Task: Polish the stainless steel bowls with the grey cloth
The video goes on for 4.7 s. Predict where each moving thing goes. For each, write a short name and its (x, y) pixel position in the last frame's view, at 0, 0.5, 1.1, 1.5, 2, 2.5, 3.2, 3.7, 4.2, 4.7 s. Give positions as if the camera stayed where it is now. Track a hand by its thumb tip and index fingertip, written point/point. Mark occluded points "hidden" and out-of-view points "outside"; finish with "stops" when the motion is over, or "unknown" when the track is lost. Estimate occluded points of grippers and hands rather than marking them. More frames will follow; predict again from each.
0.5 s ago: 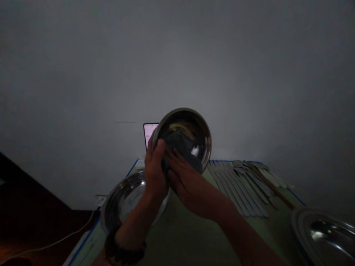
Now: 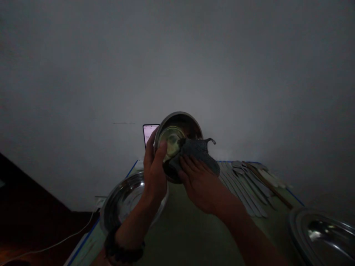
small stainless steel bowl: (179, 146) (188, 141) (198, 136) (217, 142) (227, 157) (231, 159) (213, 148) (215, 147) (222, 155) (197, 141)
grey cloth: (195, 156) (208, 148) (236, 136) (215, 131) (220, 133) (223, 134) (199, 156) (200, 148) (208, 146) (192, 161)
right hand: (181, 174)/(179, 159) (189, 164)/(193, 149) (248, 126)/(242, 122) (220, 132)/(212, 120) (219, 134)/(223, 127) (222, 131)/(231, 122) (197, 150)/(192, 140) (196, 143)/(196, 132) (204, 137)/(207, 130) (196, 165)/(182, 157)

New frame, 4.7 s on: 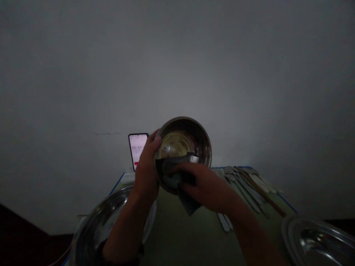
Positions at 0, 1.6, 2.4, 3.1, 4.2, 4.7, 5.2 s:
small stainless steel bowl: (183, 155) (183, 155) (191, 158) (200, 167) (164, 143) (179, 151) (189, 179)
grey cloth: (179, 177) (169, 170) (178, 162) (205, 154) (181, 158) (194, 146) (205, 147)
left hand: (161, 137)/(165, 130) (152, 131)/(164, 130) (168, 142)/(171, 134) (182, 146)/(183, 139) (136, 135)/(144, 125) (156, 136)/(163, 129) (178, 147)/(185, 140)
right hand: (183, 181)/(167, 173) (169, 180)/(154, 163) (176, 172)/(161, 151) (184, 164)/(185, 145) (174, 173)/(170, 160) (191, 157)/(197, 137) (202, 152)/(207, 144)

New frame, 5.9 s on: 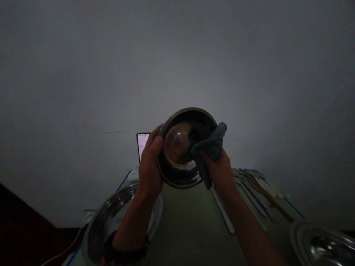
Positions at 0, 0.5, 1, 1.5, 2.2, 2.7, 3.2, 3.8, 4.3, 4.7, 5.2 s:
small stainless steel bowl: (187, 148) (199, 189) (192, 159) (186, 201) (185, 161) (184, 199) (180, 169) (183, 157) (191, 193) (191, 154) (188, 195)
grey cloth: (209, 148) (203, 153) (214, 148) (193, 158) (204, 155) (198, 152) (203, 155) (206, 152) (203, 153) (213, 149) (201, 150)
left hand: (160, 137)/(167, 125) (201, 167)/(202, 156) (182, 145)/(183, 134) (187, 168)/(194, 162) (175, 153)/(176, 138) (183, 170)/(190, 157) (166, 154)/(175, 145) (174, 147)/(179, 138) (188, 165)/(195, 165) (172, 142)/(183, 137) (181, 168)/(190, 161)
right hand: (204, 151)/(207, 147) (207, 159)/(207, 150) (207, 149)/(214, 150) (198, 163)/(199, 156) (198, 156)/(202, 151) (198, 159)/(202, 157) (196, 159)/(203, 155) (199, 153)/(200, 153) (200, 159)/(208, 156) (208, 150)/(212, 149) (196, 159)/(207, 153)

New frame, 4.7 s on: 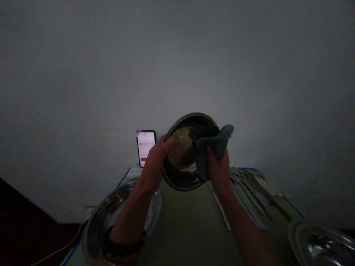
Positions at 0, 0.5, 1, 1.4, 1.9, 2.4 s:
small stainless steel bowl: (190, 151) (187, 192) (184, 154) (187, 171) (186, 189) (184, 156)
grey cloth: (213, 147) (201, 148) (209, 145) (207, 148) (202, 144) (207, 148)
left hand: (172, 139)/(183, 134) (180, 165)/(190, 159) (168, 139)/(180, 134) (172, 139)/(187, 140) (187, 159)/(196, 149) (163, 134)/(187, 144)
right hand: (208, 147)/(212, 147) (196, 156)/(207, 151) (204, 147)/(208, 146) (199, 157)/(205, 151) (200, 152)/(207, 150) (200, 151)/(203, 146)

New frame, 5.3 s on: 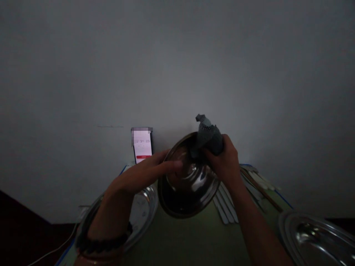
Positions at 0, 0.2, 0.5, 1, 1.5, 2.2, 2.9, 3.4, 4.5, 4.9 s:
small stainless steel bowl: (189, 176) (189, 186) (191, 160) (192, 153) (206, 165) (202, 158) (210, 167) (206, 168) (187, 142) (185, 147)
grey cloth: (207, 139) (202, 142) (216, 137) (205, 144) (200, 152) (183, 161) (201, 152) (177, 158) (175, 160) (174, 157)
left hand: (183, 164)/(192, 157) (182, 165)/(191, 162) (183, 171)/(189, 148) (185, 164)/(187, 137) (193, 152)/(200, 148) (177, 136)/(188, 145) (192, 143)/(201, 156) (180, 139)/(184, 150) (170, 147)/(173, 147) unknown
right hand: (202, 147)/(212, 142) (200, 149)/(208, 144) (206, 143)/(209, 139) (206, 148)/(205, 141) (194, 151)/(193, 143) (183, 163)/(178, 155) (200, 145)/(201, 142) (180, 160)/(174, 154) (174, 159)/(167, 155) (178, 163)/(174, 155)

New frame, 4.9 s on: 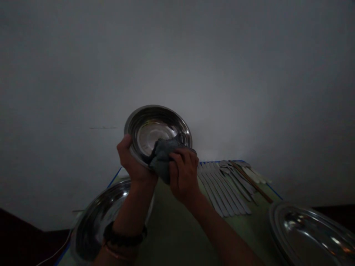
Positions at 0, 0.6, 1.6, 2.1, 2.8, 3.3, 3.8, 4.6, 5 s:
small stainless steel bowl: (177, 146) (175, 151) (182, 146) (181, 194) (179, 154) (182, 181) (190, 157) (193, 163) (180, 162)
grey cloth: (168, 157) (198, 138) (210, 135) (184, 149) (191, 148) (189, 143) (204, 143) (206, 138) (199, 130)
right hand: (171, 162)/(168, 155) (203, 140)/(205, 129) (209, 137)/(204, 133) (192, 149)/(187, 145) (197, 148)/(196, 149) (195, 145)/(195, 140) (204, 148)/(205, 149) (207, 142)/(207, 142) (206, 139)/(204, 123)

